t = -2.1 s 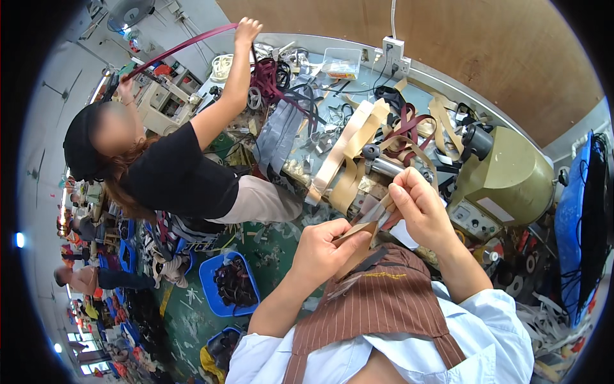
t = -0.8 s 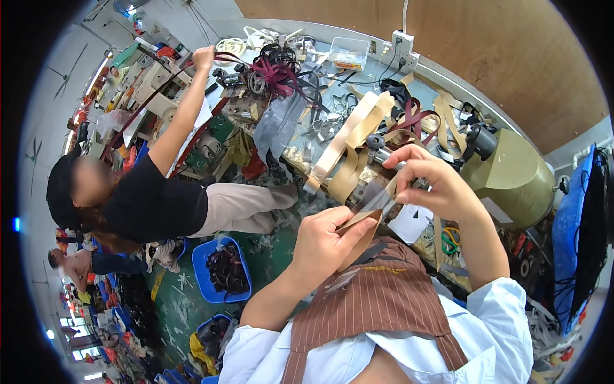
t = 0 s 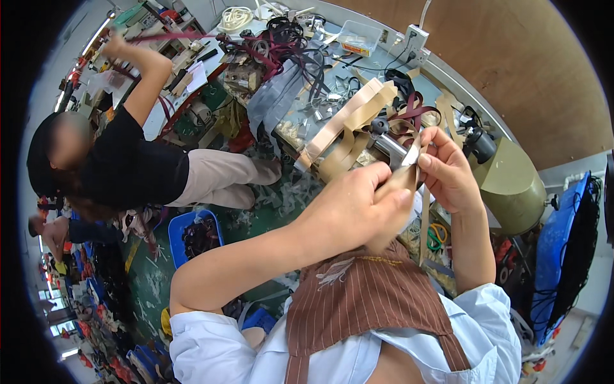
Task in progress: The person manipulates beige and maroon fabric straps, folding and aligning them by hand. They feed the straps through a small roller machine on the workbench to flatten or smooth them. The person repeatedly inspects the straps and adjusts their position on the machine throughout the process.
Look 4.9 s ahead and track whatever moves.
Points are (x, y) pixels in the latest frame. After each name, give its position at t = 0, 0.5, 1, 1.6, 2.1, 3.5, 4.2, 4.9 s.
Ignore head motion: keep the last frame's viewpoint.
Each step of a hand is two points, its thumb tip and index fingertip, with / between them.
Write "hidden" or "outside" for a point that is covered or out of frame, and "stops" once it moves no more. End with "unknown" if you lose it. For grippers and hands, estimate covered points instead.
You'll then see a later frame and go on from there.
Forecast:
beige fabric strap: (398, 187) (424, 202) (381, 175) (368, 198) (367, 191) (340, 201) (367, 189) (337, 194)
metal strap folding guide: (412, 156) (425, 157) (409, 132) (378, 175) (383, 163) stops
small bottle with white cap: (470, 255) (470, 255) (470, 255) (470, 255) (472, 252) (447, 244) (463, 262) (463, 262)
left hand: (407, 191)/(392, 197) (422, 199)/(418, 191) (377, 167)/(378, 154) (373, 190)/(374, 194) (369, 184)/(370, 188) (337, 188)/(344, 188) (362, 198)/(366, 196) (331, 192)/(334, 198)
right hand: (425, 154)/(425, 143) (442, 139)/(432, 121) (427, 133)/(428, 117) (390, 202)/(394, 193) (458, 249)/(471, 261) (435, 243)/(453, 244) (379, 209)/(386, 195) (381, 180)/(373, 183)

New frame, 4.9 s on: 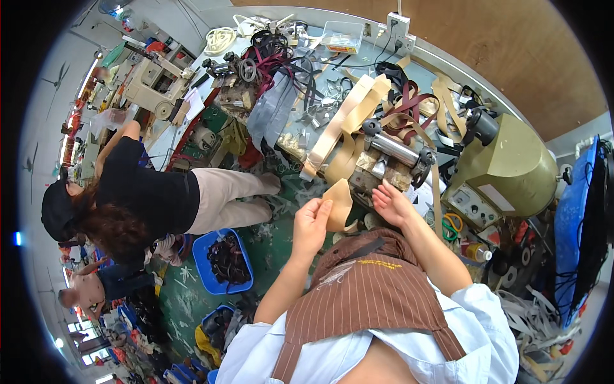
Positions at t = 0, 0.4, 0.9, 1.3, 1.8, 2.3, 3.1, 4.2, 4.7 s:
beige fabric strap: (337, 204) (355, 202) (374, 184) (366, 210) (365, 205) (371, 210) (361, 234) (362, 216) (418, 253)
metal strap folding guide: (379, 168) (375, 201) (401, 203) (380, 187) (365, 180) (386, 186) (386, 211) (379, 191) (382, 177)
left hand: (330, 202)/(335, 207) (354, 194)/(350, 201) (376, 175)/(363, 182) (364, 201)/(350, 210) (360, 192)/(359, 177) (374, 202)/(369, 197) (366, 225)/(358, 225) (367, 210)/(355, 219) (404, 141)/(416, 200)
right hand: (383, 180)/(377, 183) (379, 205)/(378, 203) (399, 218)/(403, 212) (378, 201)/(384, 182) (384, 200)/(387, 163) (386, 197)/(394, 160) (405, 181)/(399, 185) (407, 181)/(409, 162) (435, 164)/(419, 139)

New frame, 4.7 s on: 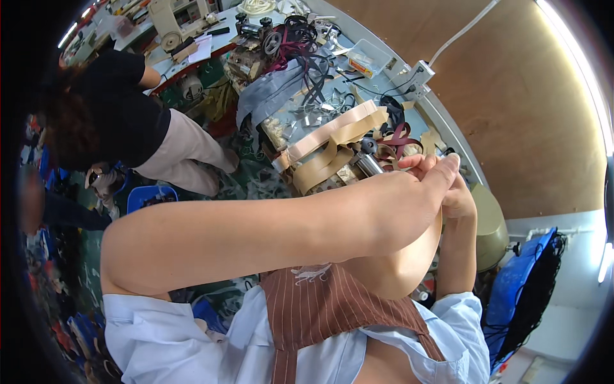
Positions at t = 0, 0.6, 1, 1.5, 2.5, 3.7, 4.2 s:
beige fabric strap: (403, 264) (381, 200) (349, 192) (348, 193) (346, 200) (355, 190) (312, 226)
metal strap folding guide: (404, 186) (402, 178) (380, 177) (381, 179) (360, 190) (371, 179) (366, 182)
left hand: (448, 163)/(419, 217) (374, 201)/(369, 187) (356, 207)/(353, 197) (350, 201)/(349, 195) (341, 209)/(338, 207) (351, 195)/(348, 191) (264, 274)/(267, 280)
right hand: (434, 195)/(424, 171) (419, 172)/(420, 175) (395, 172)/(393, 177) (391, 171)/(387, 177) (286, 248)/(276, 239) (308, 227)/(299, 221) (343, 189)/(334, 194)

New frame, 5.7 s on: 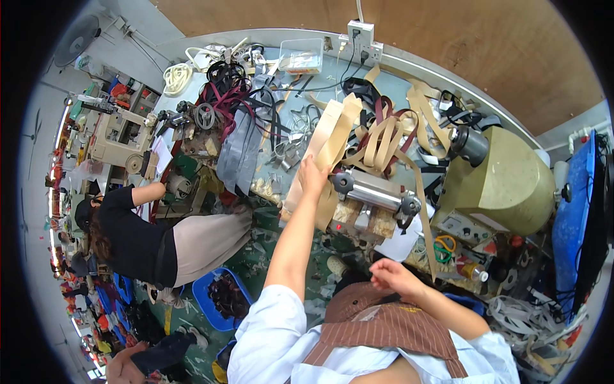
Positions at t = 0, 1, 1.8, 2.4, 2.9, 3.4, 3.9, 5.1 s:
metal strap folding guide: (363, 219) (363, 219) (363, 219) (373, 266) (379, 242) (350, 266) (348, 266) (328, 299)
beige and maroon strap: (330, 152) (277, 341) (296, 290) (360, 226) (353, 276) (338, 303) (342, 299) (321, 330)
left hand: (324, 167)/(311, 159) (269, 334)/(261, 319) (293, 270)/(296, 261) (365, 216)/(355, 218) (354, 257)/(343, 262) (345, 270)/(334, 250) (346, 264)/(341, 258) (334, 293)/(328, 290)
right hand: (374, 269)/(372, 271) (281, 309)/(295, 328) (319, 299)/(311, 293) (378, 271)/(373, 264) (378, 251)/(381, 238) (354, 277)/(353, 265) (364, 287)/(371, 239) (344, 293)/(339, 282)

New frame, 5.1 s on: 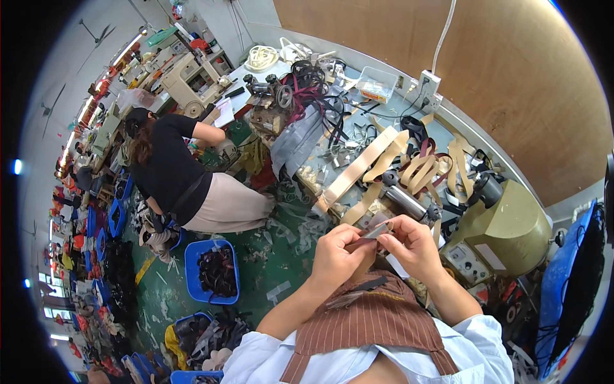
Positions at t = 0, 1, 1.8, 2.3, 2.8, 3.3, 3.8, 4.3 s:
metal strap folding guide: (374, 231) (382, 251) (391, 250) (388, 250) (384, 240) (381, 232) (380, 229) (386, 224)
beige and maroon strap: (363, 253) (359, 270) (359, 274) (367, 274) (424, 283) (382, 254) (373, 242) (372, 236)
left hand: (370, 244)/(364, 242) (368, 266)/(365, 258) (376, 269)/(357, 268) (376, 267)/(362, 269) (382, 222)/(405, 270) (369, 252)/(363, 243) (371, 253)/(369, 243) (372, 248)/(371, 241)
right hand: (383, 237)/(380, 229) (401, 240)/(399, 237) (415, 229)/(413, 234) (409, 256)/(418, 246) (418, 239)/(417, 233) (405, 227)/(407, 227) (397, 230)/(399, 231) (406, 221)/(403, 216)

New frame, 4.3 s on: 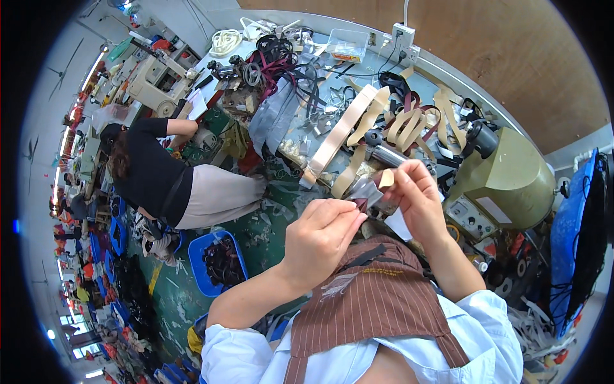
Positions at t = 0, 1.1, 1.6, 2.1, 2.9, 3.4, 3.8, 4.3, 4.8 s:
metal strap folding guide: (366, 193) (383, 181) (384, 175) stops
beige and maroon strap: (363, 204) (376, 191) (364, 208) (340, 250) (410, 123) stops
beige and maroon strap: (366, 121) (366, 121) (366, 121) (366, 121) (366, 121) (354, 131) (336, 194) (318, 227) (340, 186)
left hand: (359, 219)/(357, 212) (380, 195)/(375, 195) (347, 218)/(354, 223) (311, 312)/(318, 308) (336, 212)/(336, 216) (346, 130)/(345, 134) (322, 222)/(318, 206) (304, 207)/(328, 206) (339, 189)/(343, 186)
right hand: (394, 183)/(391, 178) (338, 253)/(332, 250) (351, 225)/(340, 224) (362, 193)/(362, 199) (365, 197)/(364, 201) (385, 230)/(383, 231) (343, 183)/(319, 189) (326, 250)/(321, 255) (380, 192)/(370, 194)

